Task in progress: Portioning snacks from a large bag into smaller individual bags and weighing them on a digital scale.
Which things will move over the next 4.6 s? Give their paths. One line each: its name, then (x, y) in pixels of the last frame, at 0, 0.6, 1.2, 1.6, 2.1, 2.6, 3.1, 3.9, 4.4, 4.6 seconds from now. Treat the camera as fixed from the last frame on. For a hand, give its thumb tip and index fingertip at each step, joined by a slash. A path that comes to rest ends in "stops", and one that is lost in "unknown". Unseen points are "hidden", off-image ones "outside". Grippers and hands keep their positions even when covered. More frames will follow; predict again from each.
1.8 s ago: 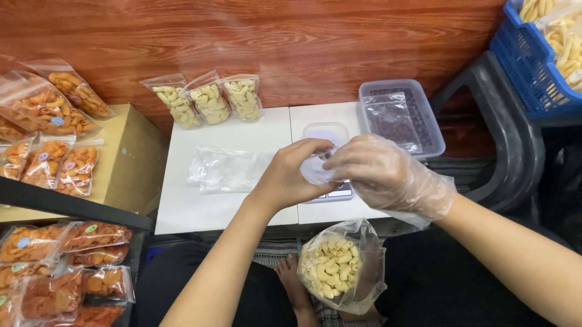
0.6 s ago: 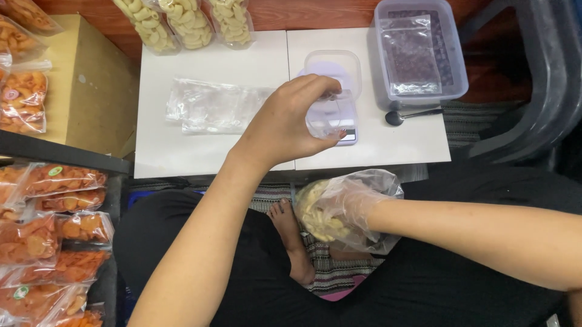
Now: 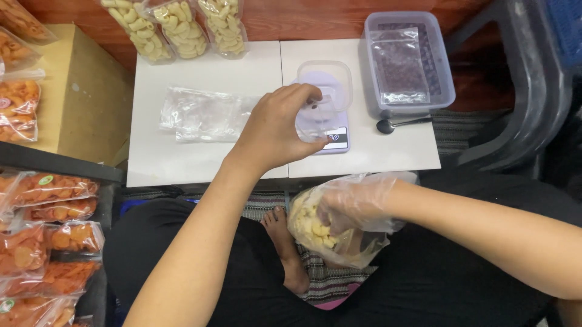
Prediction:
clear zip pouch with macaroni snacks: (314, 121) (334, 119) (308, 91) (314, 100) (315, 100) (315, 108) (319, 116) (324, 103) (316, 101) (315, 101)
left hand: (322, 142)/(323, 99) (359, 136)/(345, 86) (336, 105)/(310, 61) (338, 120)/(316, 73) (338, 122)/(319, 73) (338, 129)/(322, 83) (338, 138)/(328, 96) (349, 125)/(330, 74) (343, 125)/(320, 74) (341, 125)/(320, 75)
right hand: (334, 232)/(330, 221) (340, 120)/(330, 85) (341, 232)/(326, 231) (322, 225)/(316, 223) (314, 213)/(315, 208) (331, 218)/(325, 211) (345, 222)/(323, 219) (360, 146)/(355, 144) (309, 240)/(320, 230) (315, 235)/(326, 227)

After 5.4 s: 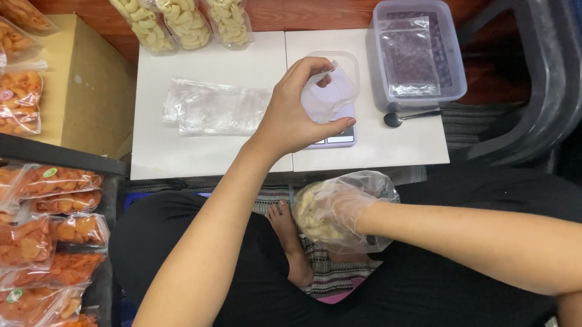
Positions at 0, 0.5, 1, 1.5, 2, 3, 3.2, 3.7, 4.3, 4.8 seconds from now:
clear zip pouch with macaroni snacks: (326, 97) (326, 97) (326, 98) (324, 104) (334, 102) (336, 101) (322, 92) (313, 83) (302, 82) (302, 80)
handful of macaroni snacks: hidden hidden hidden (325, 204) (379, 70) hidden hidden hidden hidden hidden
left hand: (351, 122)/(333, 70) (349, 123)/(333, 72) (347, 124)/(332, 74) (342, 130)/(329, 78) (360, 127)/(341, 71) (370, 123)/(343, 70) (352, 101)/(330, 64) (346, 92)/(317, 54) (340, 93)/(309, 52) (338, 94)/(309, 53)
right hand: (313, 228)/(313, 213) (334, 223)/(317, 205) (316, 228)/(315, 219) (320, 225)/(316, 215) (360, 86)/(349, 75) (355, 88)/(339, 67) (370, 119)/(358, 117) (327, 233)/(300, 218) (324, 189)/(302, 198) (321, 240)/(316, 226)

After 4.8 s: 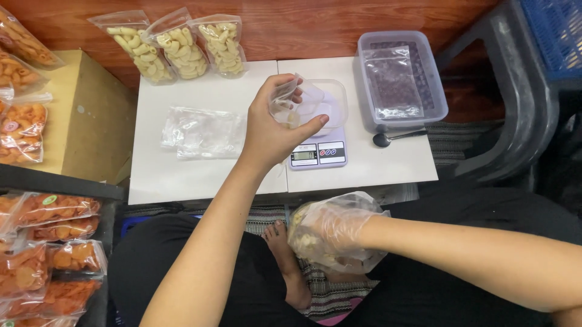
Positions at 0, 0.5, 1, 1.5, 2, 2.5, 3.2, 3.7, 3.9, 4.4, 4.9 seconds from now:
clear zip pouch with macaroni snacks: (293, 106) (293, 111) (309, 122) (334, 133) (334, 126) (336, 127) (336, 121) (308, 142) (332, 94) (320, 116) (327, 130)
handful of macaroni snacks: hidden hidden (330, 237) (366, 92) hidden hidden (346, 104) hidden hidden hidden hidden
left hand: (326, 118)/(298, 82) (322, 124)/(295, 86) (330, 143)/(311, 100) (365, 155)/(347, 110) (366, 140)/(338, 92) (376, 143)/(348, 89) (376, 140)/(344, 83) (334, 125)/(340, 75) (345, 146)/(341, 93) (341, 135)/(329, 102) (347, 152)/(339, 108)
right hand: (317, 258)/(312, 244) (302, 246)/(308, 243) (319, 262)/(325, 260) (332, 100)/(343, 113) (324, 102)/(339, 90) (325, 80)/(337, 93) (377, 26)/(330, 65) (340, 122)/(337, 122) (358, 67)/(361, 67) (343, 104)/(335, 100) (340, 136)/(339, 147)

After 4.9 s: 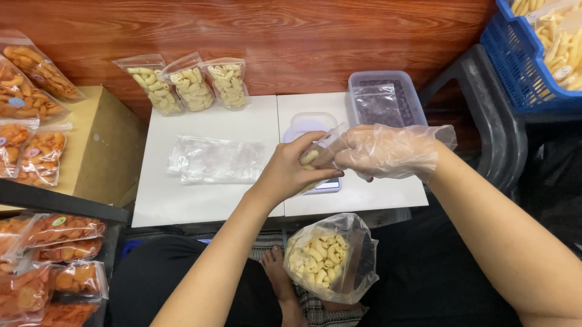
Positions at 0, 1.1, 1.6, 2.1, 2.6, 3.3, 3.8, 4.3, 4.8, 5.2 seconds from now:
clear zip pouch with macaroni snacks: (318, 156) (321, 160) (309, 148) (272, 116) (266, 104) (257, 96) (254, 94) (254, 95) (250, 97) (249, 93)
empty clear zip pouch: (378, 105) (378, 105) (378, 105) (378, 105) (379, 109) (324, 110) (315, 133) (313, 118) (322, 109) (322, 109)
left hand: (337, 176)/(329, 138) (318, 142)/(328, 136) (325, 158)/(320, 125) (288, 135)/(278, 112) (286, 122)/(273, 101) (273, 112)/(266, 96) (269, 111)/(260, 98) (267, 112)/(258, 99) (264, 114)/(257, 97) (265, 110)/(254, 93)
right hand: (328, 161)/(329, 171) (337, 147)/(329, 160) (330, 142)/(347, 169) (378, 105)/(372, 98) (380, 123)/(389, 117) (361, 90)/(340, 105) (315, 113)/(314, 115) (309, 111)/(312, 108) (314, 39)/(323, 42) (354, 179)/(344, 174)

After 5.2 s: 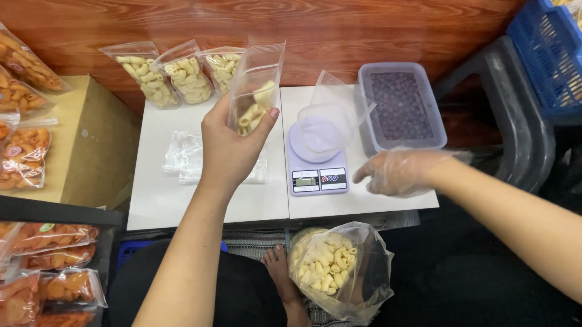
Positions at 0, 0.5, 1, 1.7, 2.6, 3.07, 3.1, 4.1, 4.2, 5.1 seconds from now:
clear zip pouch with macaroni snacks: (256, 93) (262, 93) (264, 95) (271, 98) (279, 104) (281, 105) (282, 105) (327, 175) (317, 168) (316, 155)
empty clear zip pouch: (336, 111) (336, 111) (336, 111) (412, 103) (398, 121) stops
small clear plastic tub: (324, 129) (324, 129) (324, 129) (324, 129) (324, 126) (321, 129) (321, 130) hidden hidden (308, 153)
left hand: (274, 112)/(261, 92) (281, 110)/(267, 90) (284, 115)/(270, 93) (286, 118)/(277, 96) (293, 122)/(281, 97) (297, 125)/(284, 98) (298, 125)/(285, 98) (339, 164)/(346, 113) (332, 150)/(343, 118) (326, 172)/(323, 138)
right hand: (368, 185)/(356, 178) (367, 192)/(346, 184) (356, 126)/(373, 105) (433, 80)/(440, 94) (350, 150)/(342, 140) (347, 152)/(337, 138) (347, 152)/(336, 137) (330, 156)/(328, 155) (332, 149)/(330, 150) (340, 313)/(323, 288)

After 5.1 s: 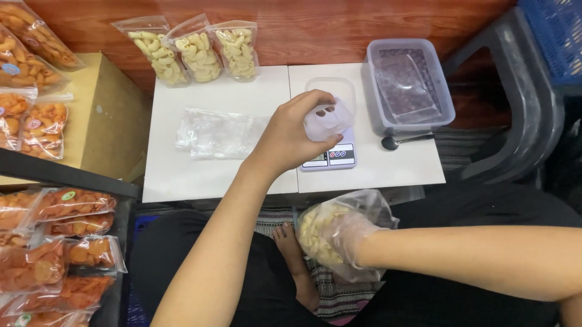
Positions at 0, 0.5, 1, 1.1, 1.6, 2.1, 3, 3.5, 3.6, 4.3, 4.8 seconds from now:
clear zip pouch with macaroni snacks: (327, 123) (322, 120) (319, 119) (319, 119) (320, 120) (325, 125) (333, 143) (336, 141) (334, 141) (333, 143) (306, 114)
handful of macaroni snacks: hidden hidden hidden hidden hidden (350, 246) (354, 99) hidden hidden hidden hidden
left hand: (337, 140)/(334, 106) (339, 141)/(330, 99) (337, 139)/(326, 99) (338, 138)/(327, 98) (336, 139)/(326, 99) (335, 147)/(326, 104) (369, 147)/(345, 104) (372, 145)/(345, 101) (372, 143)/(344, 100) (373, 145)/(343, 99) (333, 112)/(299, 67)
right hand: (348, 277)/(332, 256) (329, 228)/(334, 217) (324, 252)/(314, 234) (325, 251)/(317, 235) (334, 253)/(331, 245) (344, 268)/(345, 267) (339, 119)/(339, 116) (327, 115)/(339, 109) (326, 106)/(351, 111) (314, 67)/(332, 94) (344, 264)/(355, 263)

